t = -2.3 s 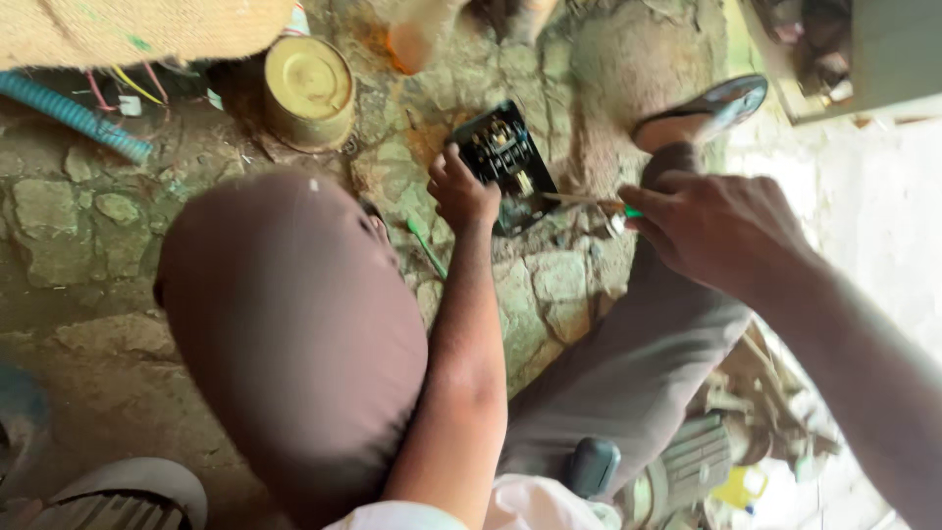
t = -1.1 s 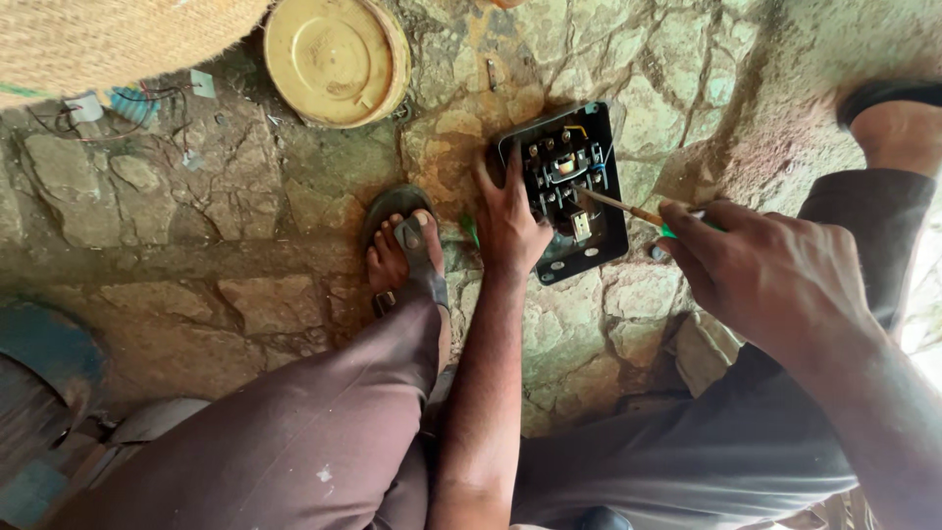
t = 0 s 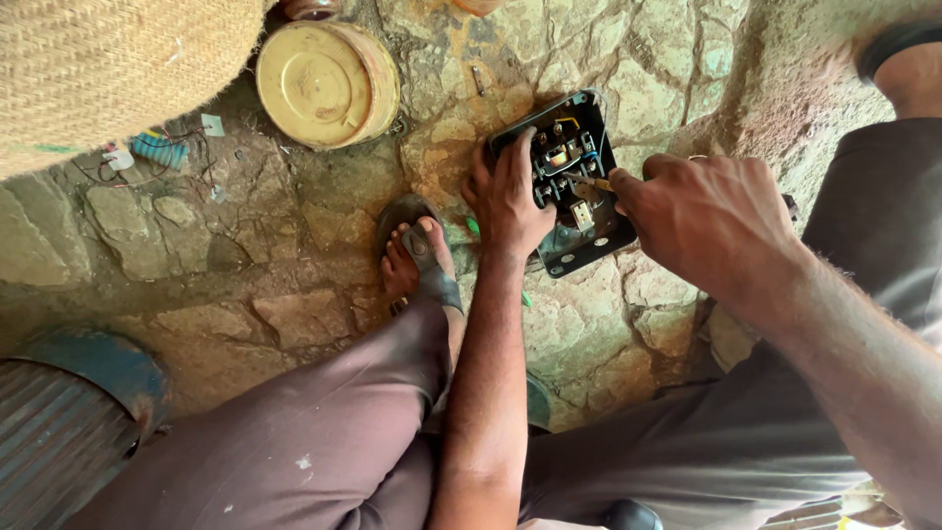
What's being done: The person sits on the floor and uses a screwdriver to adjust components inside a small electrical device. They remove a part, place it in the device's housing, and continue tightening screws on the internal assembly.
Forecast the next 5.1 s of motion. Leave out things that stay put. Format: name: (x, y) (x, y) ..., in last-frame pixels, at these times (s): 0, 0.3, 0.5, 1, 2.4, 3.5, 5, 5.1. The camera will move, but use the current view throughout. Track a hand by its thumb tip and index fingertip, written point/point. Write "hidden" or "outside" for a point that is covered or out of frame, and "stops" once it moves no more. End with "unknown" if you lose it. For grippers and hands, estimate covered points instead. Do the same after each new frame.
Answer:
green-handled screwdriver: (609, 187) (609, 184) (601, 180) (579, 192) (596, 181) (574, 178) (583, 192) (579, 185)
left hand: (548, 206)/(526, 127) (537, 207)/(521, 128) (535, 204)/(521, 130) (543, 199)/(519, 130) (539, 192)/(517, 127) (543, 191)/(517, 125) (550, 183)/(523, 124) (549, 181)/(524, 123)
right hand: (642, 194)/(634, 192) (638, 193)/(620, 190) (627, 193)/(617, 188) (624, 200)/(637, 211) (617, 157)/(639, 198) (638, 152)/(622, 192) (593, 196)/(630, 187) (623, 185)/(603, 177)

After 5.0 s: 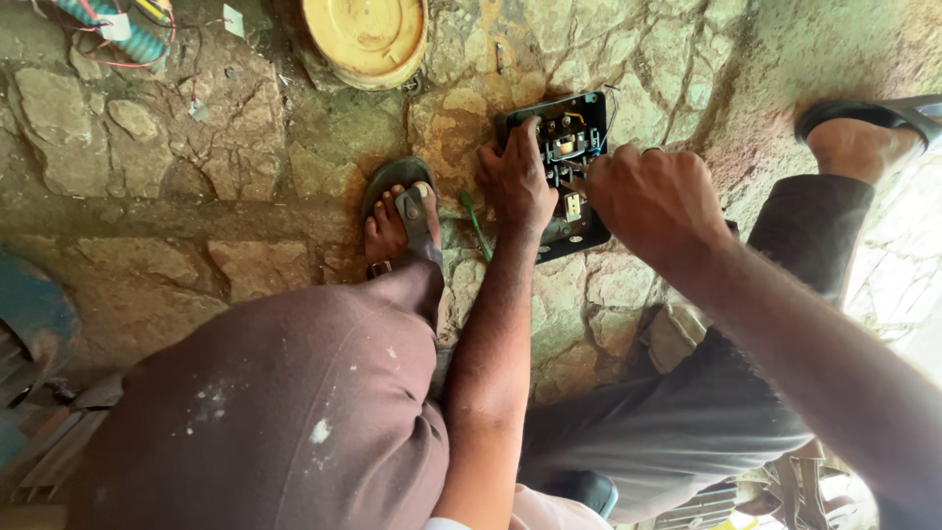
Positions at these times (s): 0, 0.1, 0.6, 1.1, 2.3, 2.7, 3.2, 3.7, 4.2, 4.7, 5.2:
right hand: (597, 191)/(629, 190) (628, 185)/(611, 175) (627, 181)/(603, 173) (635, 197)/(631, 194) (639, 196)/(637, 193) (632, 203)/(614, 184) (640, 205)/(614, 183) (627, 197)/(610, 181) (638, 191)/(627, 189) (602, 201)/(633, 205) (624, 188)/(634, 200)

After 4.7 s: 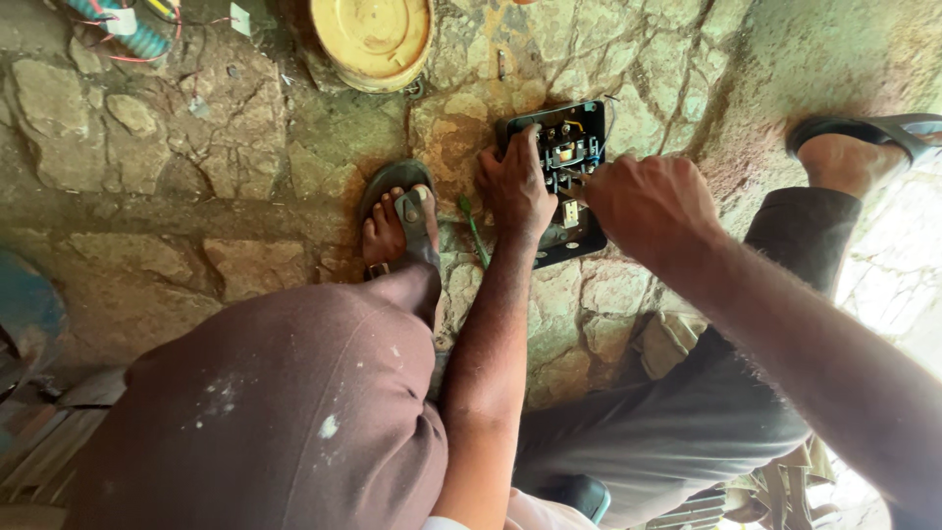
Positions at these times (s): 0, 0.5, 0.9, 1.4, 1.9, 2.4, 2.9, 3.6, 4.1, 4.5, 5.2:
right hand: (602, 207)/(632, 212) (623, 195)/(633, 206) (619, 199)/(603, 195) (616, 191)/(612, 203) (619, 198)/(622, 200) (621, 194)/(617, 197) (614, 196)/(612, 203) (611, 188)/(617, 200) (604, 192)/(610, 204) (614, 186)/(617, 192) (613, 180)/(617, 199)

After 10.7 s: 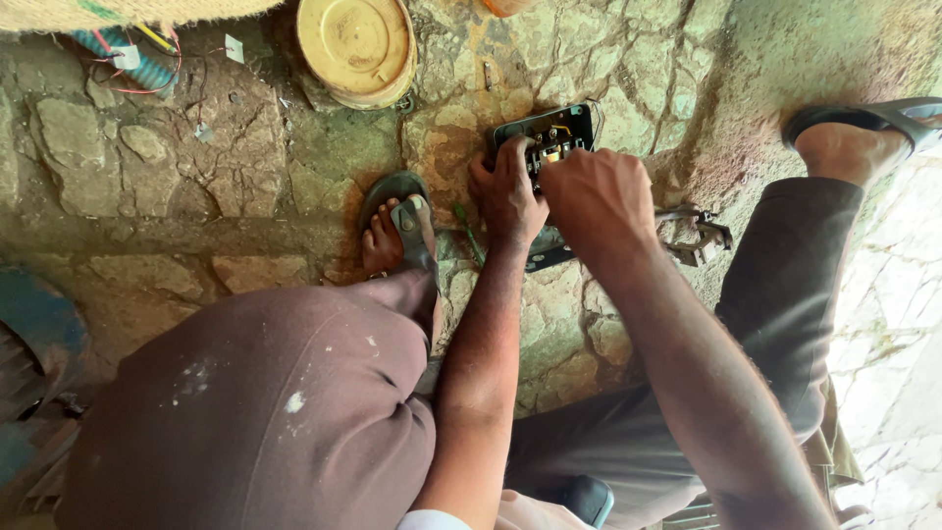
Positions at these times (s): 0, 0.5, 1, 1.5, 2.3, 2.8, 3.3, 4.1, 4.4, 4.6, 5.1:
green-handled screwdriver: hidden (575, 182) (578, 181) (581, 180) (591, 182) (590, 186) (588, 190) (605, 191) (588, 186) stops
right hand: (587, 186)/(571, 193) (608, 195)/(604, 217) (589, 188)/(579, 203) (615, 188)/(608, 202) (611, 195)/(613, 202) (585, 189)/(577, 197) (579, 200)/(603, 198) (611, 206)/(630, 209) (612, 192)/(609, 203) (612, 192)/(606, 200) (598, 176)/(587, 193)

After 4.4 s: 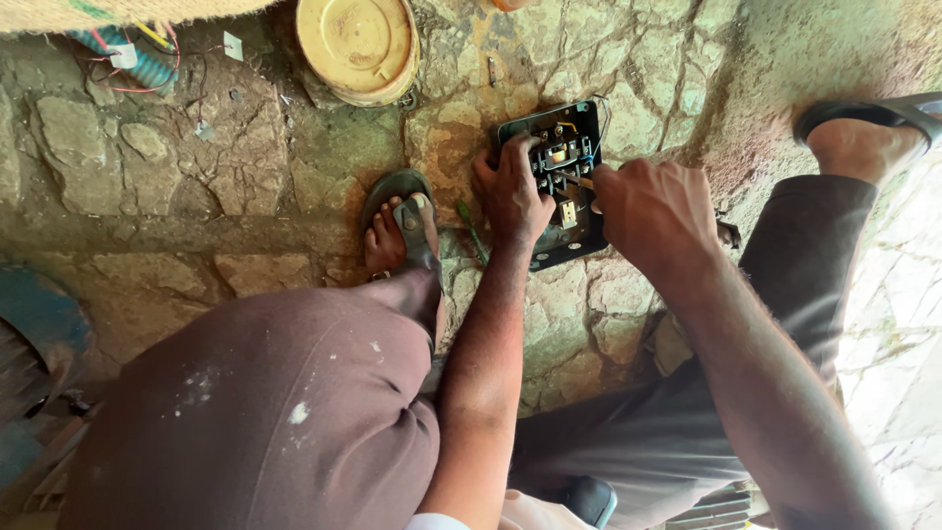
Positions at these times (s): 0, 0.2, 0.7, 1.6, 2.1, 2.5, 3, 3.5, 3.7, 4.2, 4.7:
green-handled screwdriver: (593, 185) (590, 183) (590, 183) (591, 183) (589, 182) (587, 181) (581, 182) (575, 182) stops
right hand: (618, 191)/(615, 203) (618, 192)/(612, 199) (604, 175)/(593, 192) (623, 188)/(618, 203) (601, 193)/(600, 207) (616, 191)/(611, 203) (586, 182)/(574, 199) (610, 182)/(614, 213) (603, 165)/(599, 187) (595, 183)/(609, 208) (594, 184)/(600, 204)

